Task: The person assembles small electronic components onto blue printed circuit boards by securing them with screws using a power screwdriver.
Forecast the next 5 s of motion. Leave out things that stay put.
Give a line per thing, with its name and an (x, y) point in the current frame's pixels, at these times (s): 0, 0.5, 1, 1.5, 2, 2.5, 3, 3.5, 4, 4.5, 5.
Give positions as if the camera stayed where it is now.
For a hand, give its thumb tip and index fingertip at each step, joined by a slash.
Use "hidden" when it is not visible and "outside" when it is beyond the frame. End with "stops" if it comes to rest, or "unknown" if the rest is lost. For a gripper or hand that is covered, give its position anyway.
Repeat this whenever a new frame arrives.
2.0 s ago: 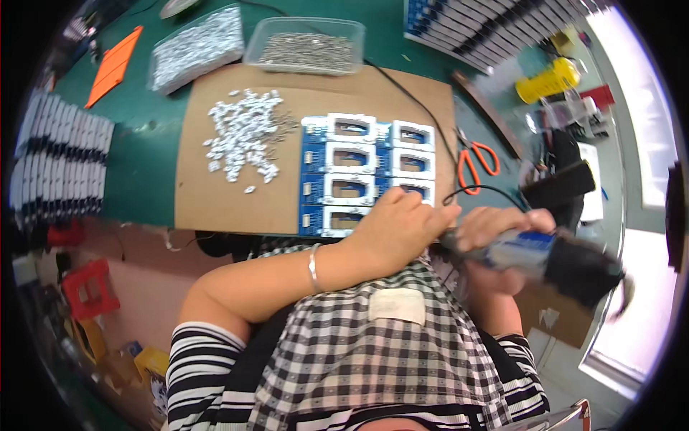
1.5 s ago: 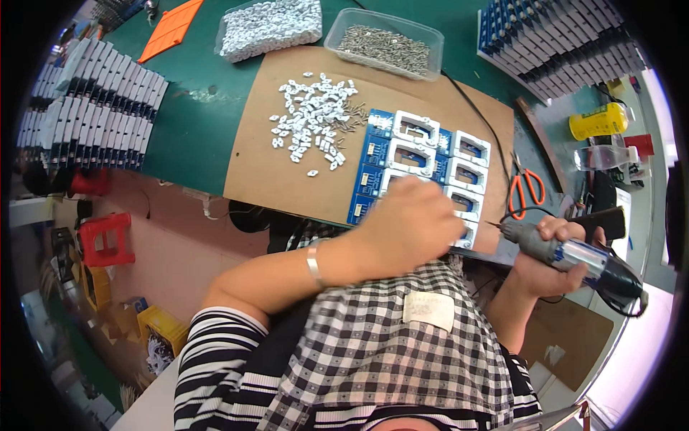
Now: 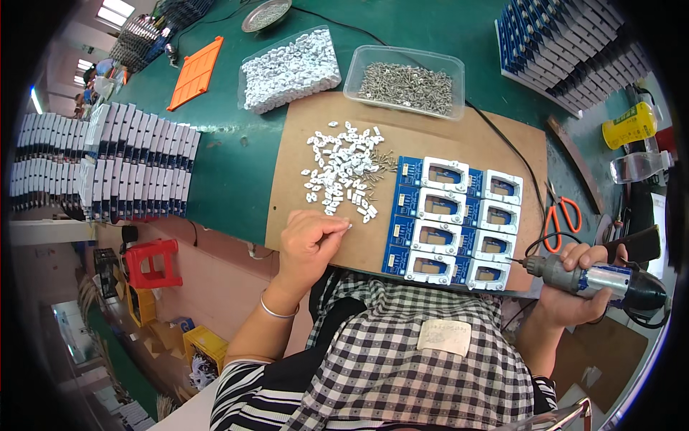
blue, silver and black power screwdriver: (595, 280) (596, 279) (600, 281) (612, 284) (604, 293) (597, 301) (583, 309) (582, 273) (591, 274) (590, 274) (588, 267)
small white plastic clip: (349, 225) (346, 225) hidden hidden hidden (481, 255) (482, 255) hidden hidden hidden hidden
left hand: (340, 229)/(342, 225) (337, 230)/(341, 227) (335, 233)/(340, 226) (431, 259)/(441, 257) (459, 260)/(470, 257) (464, 260)/(481, 247) (464, 261)/(483, 246) (473, 260)/(485, 246) (372, 175)/(373, 174) (345, 211)/(349, 204) (351, 225)/(351, 221)
right hand: (606, 293)/(619, 238) (606, 290)/(616, 236) (607, 291)/(614, 236) (625, 301)/(633, 237) (605, 319)/(615, 237) (554, 316)/(605, 227) (504, 318)/(579, 244) (566, 312)/(592, 218) (607, 294)/(612, 217) (601, 300)/(609, 222) (600, 285)/(603, 214)

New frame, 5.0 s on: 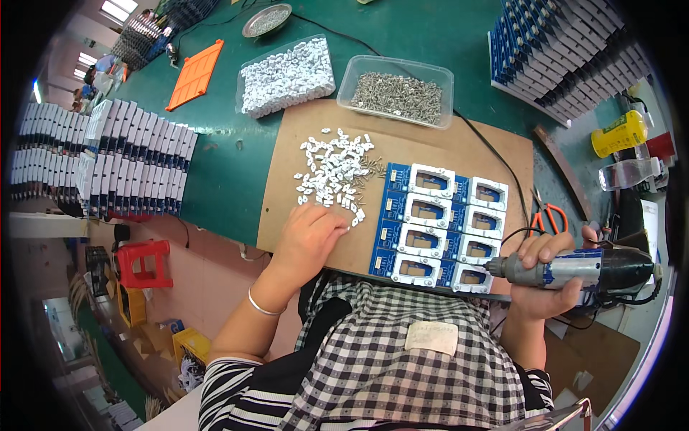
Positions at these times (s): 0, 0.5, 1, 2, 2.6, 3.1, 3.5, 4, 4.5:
blue, silver and black power screwdriver: (573, 268) (571, 265) (572, 267) (570, 267) (594, 276) (604, 302) (602, 304) (600, 290) (598, 284)
small white plastic clip: (354, 222) (347, 228) (345, 238) (344, 239) (358, 237) (435, 251) (487, 259) (491, 254) hidden
left hand: (341, 229)/(341, 225) (338, 233)/(340, 224) (340, 249)/(341, 244) (337, 242)/(338, 240) (345, 241)/(348, 241) (474, 263)/(491, 252) (476, 262)/(495, 248) (481, 262)/(498, 248) (483, 263)/(493, 255)
right hand: (585, 285)/(588, 218) (586, 280)/(588, 216) (585, 281)/(587, 218) (584, 277)/(583, 216) (598, 290)/(606, 225) (603, 317)/(619, 255) (589, 314)/(609, 243) (561, 296)/(591, 226) (539, 289)/(581, 225)

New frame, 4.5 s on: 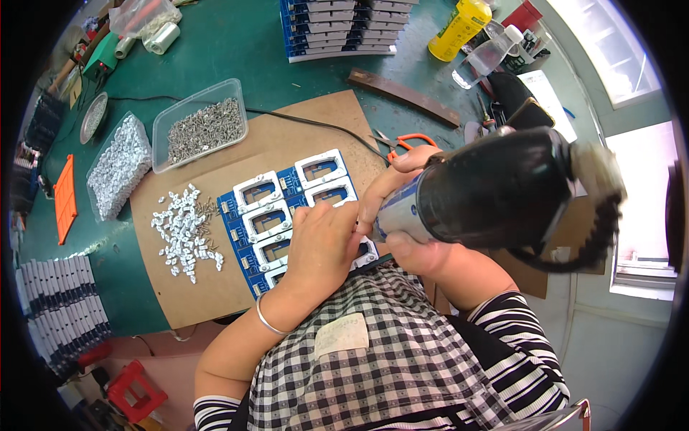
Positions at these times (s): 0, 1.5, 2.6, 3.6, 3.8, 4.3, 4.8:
left hand: (357, 233)/(360, 221) (238, 276)/(233, 273) (234, 288)/(233, 284) (243, 301)/(245, 289) (245, 299)/(245, 289) (240, 294)/(241, 276) (248, 292)/(244, 283)
right hand: (387, 247)/(406, 146) (490, 199)/(462, 131) (482, 208)/(452, 136) (473, 219)/(448, 143) (472, 222)/(452, 146) (472, 215)/(443, 143) (484, 206)/(458, 143)

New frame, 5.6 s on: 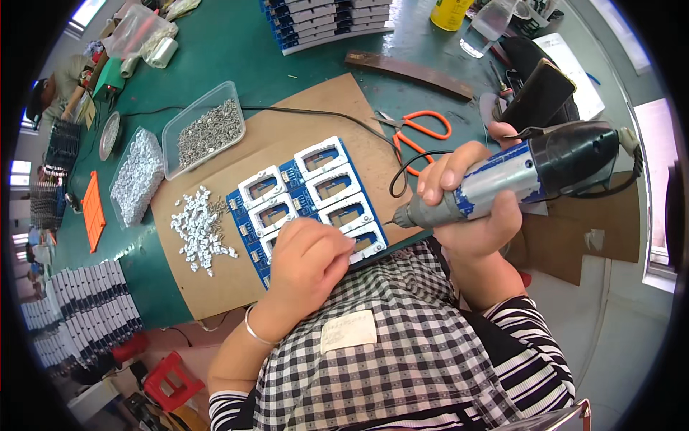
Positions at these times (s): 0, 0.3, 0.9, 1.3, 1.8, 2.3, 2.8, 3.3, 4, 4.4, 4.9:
blue, silver and black power screwdriver: (506, 178) (507, 180) (491, 209) (452, 244) (414, 217) (476, 187) (472, 194) (475, 192) (471, 212) (469, 201) (469, 197)
small white plastic clip: hidden hidden hidden hidden hidden hidden (232, 267) (246, 277) stops
left hand: (335, 251)/(340, 246) (353, 237)/(358, 234) (357, 237)/(362, 217) (365, 234)/(371, 212) (369, 229)/(370, 212) (249, 249)/(245, 242) (237, 273)/(225, 261) (233, 254)/(227, 252) (220, 252)/(218, 257) (209, 245)/(211, 240) (224, 243)/(222, 243)
right hand: (525, 190)/(491, 114) (511, 196)/(488, 121) (431, 260)/(429, 130) (388, 289)/(405, 166) (385, 264)/(381, 148) (498, 207)/(467, 109) (499, 220)/(468, 111) (494, 219)/(470, 113) (478, 246)/(468, 133) (477, 232)/(466, 121) (476, 221)/(461, 119)

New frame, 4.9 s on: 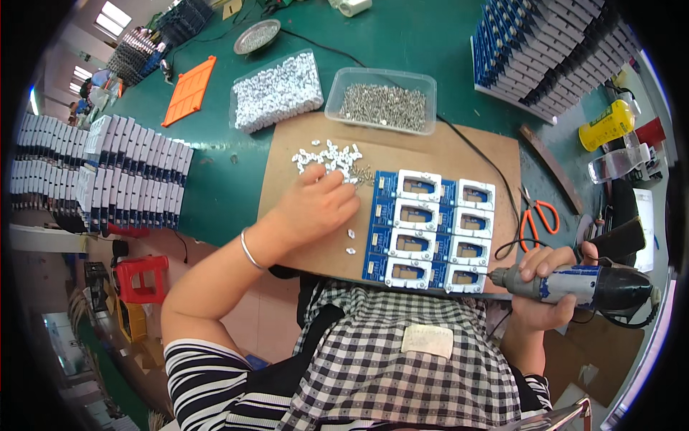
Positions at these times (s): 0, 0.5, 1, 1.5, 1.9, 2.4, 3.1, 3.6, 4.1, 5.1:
left hand: (341, 208)/(339, 206) (330, 206)/(337, 200) (343, 200)/(345, 198) (342, 214)/(349, 208) (336, 209)/(341, 204) (343, 251)/(345, 248) (345, 255)/(346, 250) (337, 251)/(337, 246) stops

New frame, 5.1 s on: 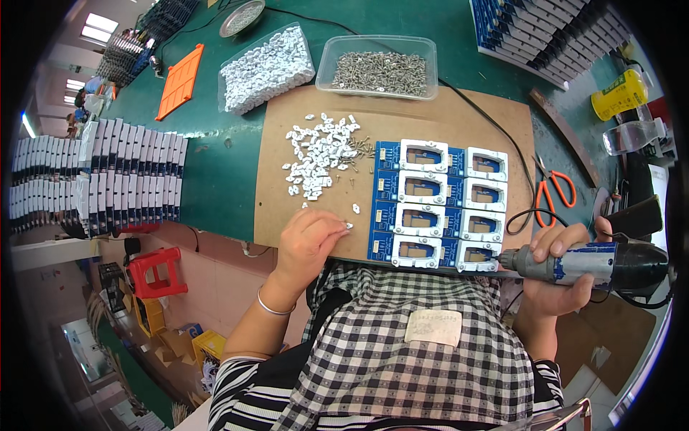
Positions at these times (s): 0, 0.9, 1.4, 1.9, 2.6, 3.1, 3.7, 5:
blue, silver and black power screwdriver: (584, 263) (627, 275) (627, 261) (616, 238) (597, 223) (605, 211) (601, 242) (593, 239)
small white plastic clip: (349, 225) hidden hidden (489, 208) hidden hidden hidden hidden
left hand: (343, 230)/(339, 228) (472, 218)/(480, 218) (477, 219)/(485, 214) (477, 218)/(495, 199) (482, 219)/(493, 209) (480, 218)/(495, 199) (343, 184)/(344, 180) (348, 212)/(350, 209)
right hand: (594, 281)/(599, 209) (622, 291)/(634, 209) (611, 269)/(621, 182) (556, 245)/(590, 162) (511, 230)/(553, 163) (617, 231)/(609, 148) (605, 267)/(613, 178) (596, 259)/(603, 182)

